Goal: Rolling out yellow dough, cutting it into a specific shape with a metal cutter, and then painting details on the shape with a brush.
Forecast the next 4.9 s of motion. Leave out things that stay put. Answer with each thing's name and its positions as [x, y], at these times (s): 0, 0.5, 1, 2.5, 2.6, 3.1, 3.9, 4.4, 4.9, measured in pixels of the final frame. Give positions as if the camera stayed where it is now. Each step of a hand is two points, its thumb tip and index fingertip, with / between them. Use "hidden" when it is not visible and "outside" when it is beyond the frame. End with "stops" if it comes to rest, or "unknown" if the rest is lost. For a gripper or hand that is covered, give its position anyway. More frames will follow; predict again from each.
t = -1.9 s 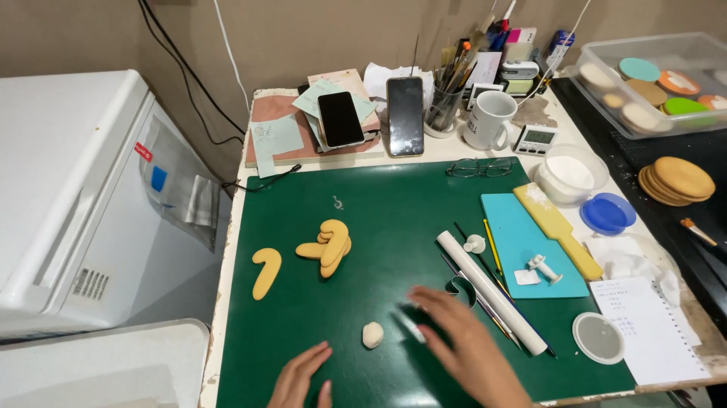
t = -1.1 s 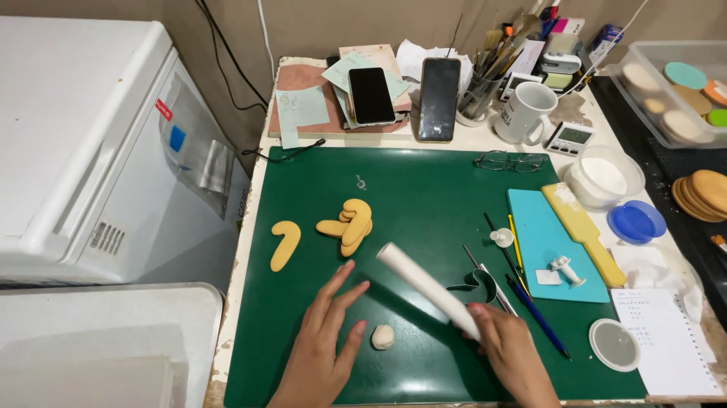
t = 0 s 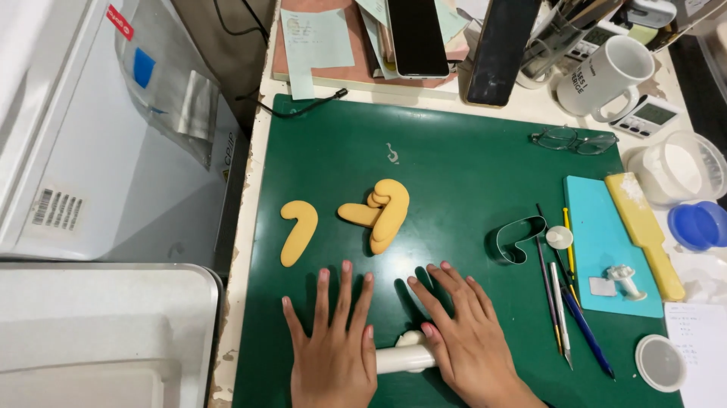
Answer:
white rolling pin: [400, 359] [402, 364] [407, 401] outside [426, 404] [425, 374] [416, 399] outside outside
white dough: [413, 346] [415, 358] [419, 371] [432, 377] [432, 373] [430, 351] [421, 360] outside [440, 390]
left hand: [372, 324]/[370, 274] [371, 323]/[372, 271] [380, 368]/[371, 319] [413, 393]/[398, 333] [411, 381]/[395, 324] [389, 330]/[378, 273] [411, 388]/[383, 376] outside [416, 381]/[395, 321]
right hand: [425, 321]/[411, 279] [424, 320]/[416, 272] [428, 359]/[412, 311] [451, 356]/[442, 309] [447, 352]/[437, 305] [430, 312]/[418, 268] [424, 343]/[402, 315] [469, 381]/[440, 356] [450, 357]/[434, 310]

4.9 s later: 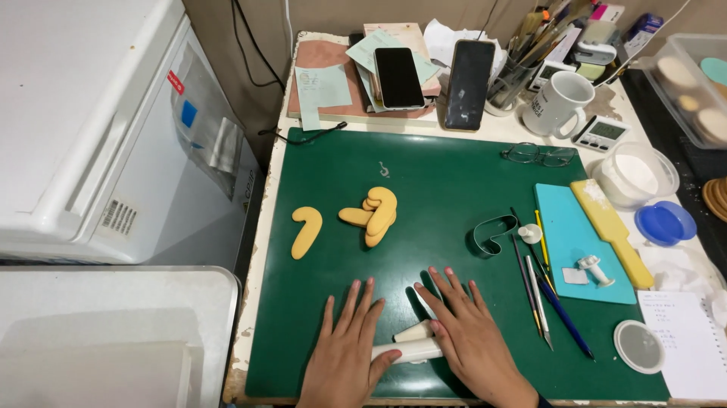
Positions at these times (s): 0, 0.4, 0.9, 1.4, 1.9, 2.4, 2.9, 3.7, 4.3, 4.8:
white rolling pin: [403, 352] [400, 346] [404, 341] [404, 365] outside outside [402, 347] [396, 363] stops
white dough: [416, 337] [413, 335] [412, 336] [412, 343] [417, 355] [416, 347] [420, 328] [422, 349] stops
left hand: [403, 346]/[384, 295] [387, 330]/[384, 283] [382, 326]/[380, 278] [386, 380]/[383, 357] outside outside/[388, 401] [405, 352]/[386, 294] outside unknown
right hand: [429, 320]/[415, 282] [427, 314]/[412, 276] [422, 312]/[408, 275] [416, 333]/[416, 328] [414, 338]/[411, 334] [406, 334]/[409, 328] [417, 307]/[400, 273] [572, 33]/outside unknown

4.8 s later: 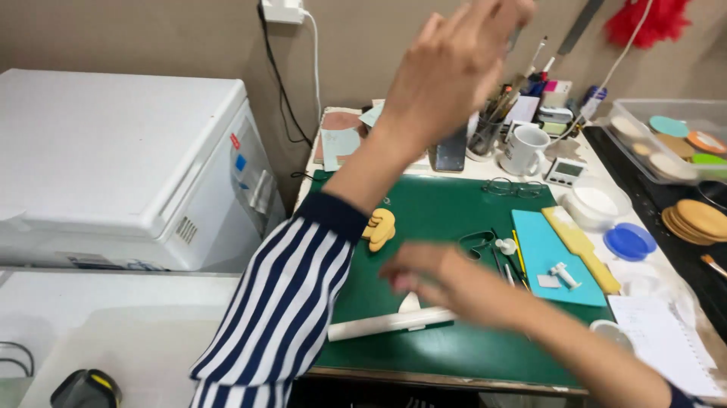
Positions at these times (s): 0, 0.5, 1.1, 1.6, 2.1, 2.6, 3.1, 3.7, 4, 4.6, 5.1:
white rolling pin: [391, 323] [391, 323] [395, 310] [394, 303] [392, 297] [397, 363] [394, 361] [390, 305] [387, 282] [388, 307] [386, 273]
white dough: [411, 308] [411, 308] [410, 302] [409, 296] [407, 299] [407, 308] [402, 299] [399, 297] [399, 294] stops
left hand: [487, 48]/[521, 25] [345, 82]/[363, 72] [403, 304]/[391, 257] [400, 303]/[393, 259] [397, 296]/[381, 252] [405, 372]/[399, 360] [370, 372]/[377, 366] [384, 303]/[372, 264] [378, 267]/[374, 227] [382, 310]/[377, 269] [381, 259]/[382, 220]
right hand: [395, 283]/[382, 281] [348, 407]/[334, 389] [414, 278]/[408, 256] [410, 281]/[405, 250] [410, 278]/[404, 248] [406, 295]/[401, 282] [416, 297]/[416, 292] [415, 310]/[418, 273] [411, 273]/[411, 245] [421, 310]/[418, 279] [411, 260]/[406, 238]

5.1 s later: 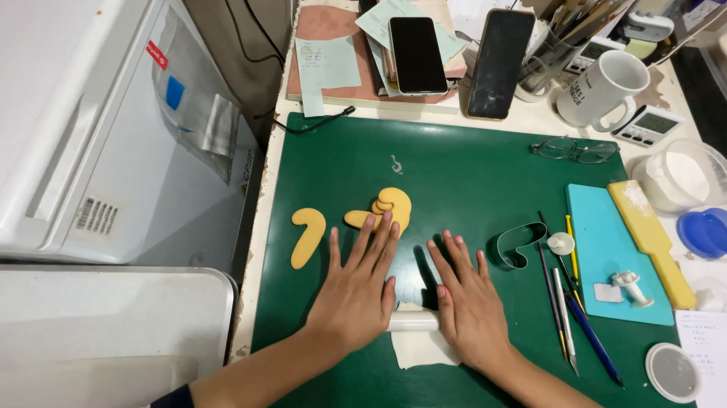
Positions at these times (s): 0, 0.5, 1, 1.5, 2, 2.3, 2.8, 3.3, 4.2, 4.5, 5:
white rolling pin: [407, 321] [405, 323] [404, 372] [411, 326] [419, 346] [424, 367] [424, 374] [432, 332] [428, 302] [439, 301] [448, 303]
white dough: [420, 339] [419, 335] [419, 335] [430, 358] [424, 338] [424, 334] [427, 341] [438, 361] [448, 349] stops
left hand: [394, 277]/[398, 224] [409, 295]/[392, 237] [391, 378]/[392, 324] [396, 293]/[380, 239] [396, 344]/[386, 295] [397, 377]/[393, 329] [422, 399]/[407, 341] [413, 302]/[416, 247] [422, 234]/[422, 177] [462, 292]/[424, 241] [469, 293]/[425, 224]
right hand: [440, 286]/[430, 245] [436, 300]/[446, 249] [452, 370]/[446, 324] [469, 328]/[443, 306] [481, 360]/[453, 332] [476, 380]/[459, 350] [462, 380]/[452, 339] [457, 306]/[449, 264] [447, 277]/[446, 252] [446, 277]/[446, 266] [451, 277]/[446, 267]

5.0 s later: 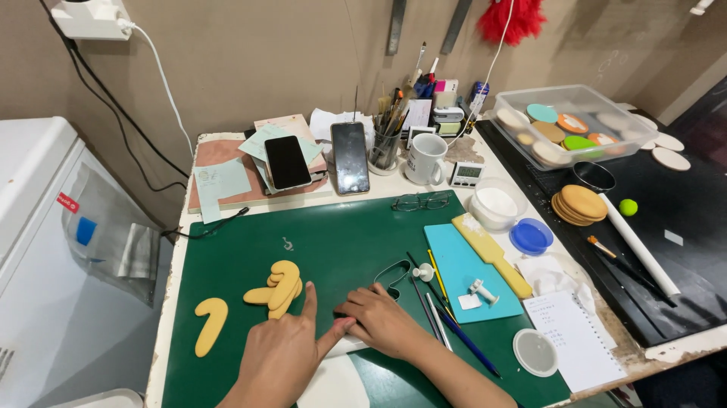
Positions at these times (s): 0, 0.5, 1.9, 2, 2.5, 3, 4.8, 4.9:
white rolling pin: [341, 346] [327, 348] [305, 361] [313, 366] [333, 404] outside [348, 378] [347, 380]
white dough: [335, 383] [335, 383] [325, 395] [328, 395] [330, 382] [329, 382] [349, 378] [349, 378]
left hand: [349, 329]/[309, 284] [322, 325]/[279, 287] [305, 301]/[281, 257] [309, 321]/[288, 276] [310, 397]/[293, 351] outside/[298, 389] unknown
right hand: [338, 322]/[338, 316] [336, 325]/[339, 320] [352, 345]/[332, 334] [366, 356]/[339, 343] outside/[358, 381] outside/[362, 399] [401, 402]/[393, 376] [399, 403]/[389, 374]

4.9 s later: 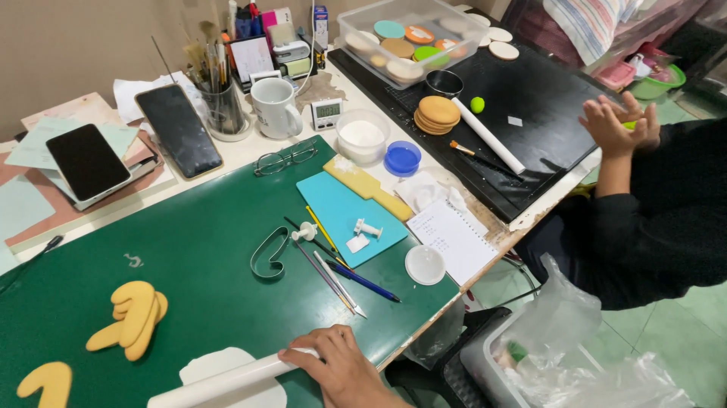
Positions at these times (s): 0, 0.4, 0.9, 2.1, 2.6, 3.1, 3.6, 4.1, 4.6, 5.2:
white rolling pin: [233, 380] outside [208, 389] [210, 377] outside [198, 373] outside outside [209, 374] [186, 355]
white dough: [233, 379] [210, 395] outside outside [191, 406] outside [194, 407] outside outside outside
left hand: outside/[48, 356] outside/[166, 392] [180, 367]/[129, 332] [161, 357]/[129, 320] outside [169, 345]/[105, 314] outside/[166, 404] outside [172, 353]/[125, 321] [121, 314]/[87, 277]
right hand: [297, 374]/[281, 350] [282, 400]/[248, 393] [229, 351]/[212, 323] [271, 366]/[223, 353] outside/[252, 394] [271, 332]/[218, 339] [307, 381]/[262, 374] outside/[282, 393] [245, 344]/[208, 343] [224, 333]/[188, 331]

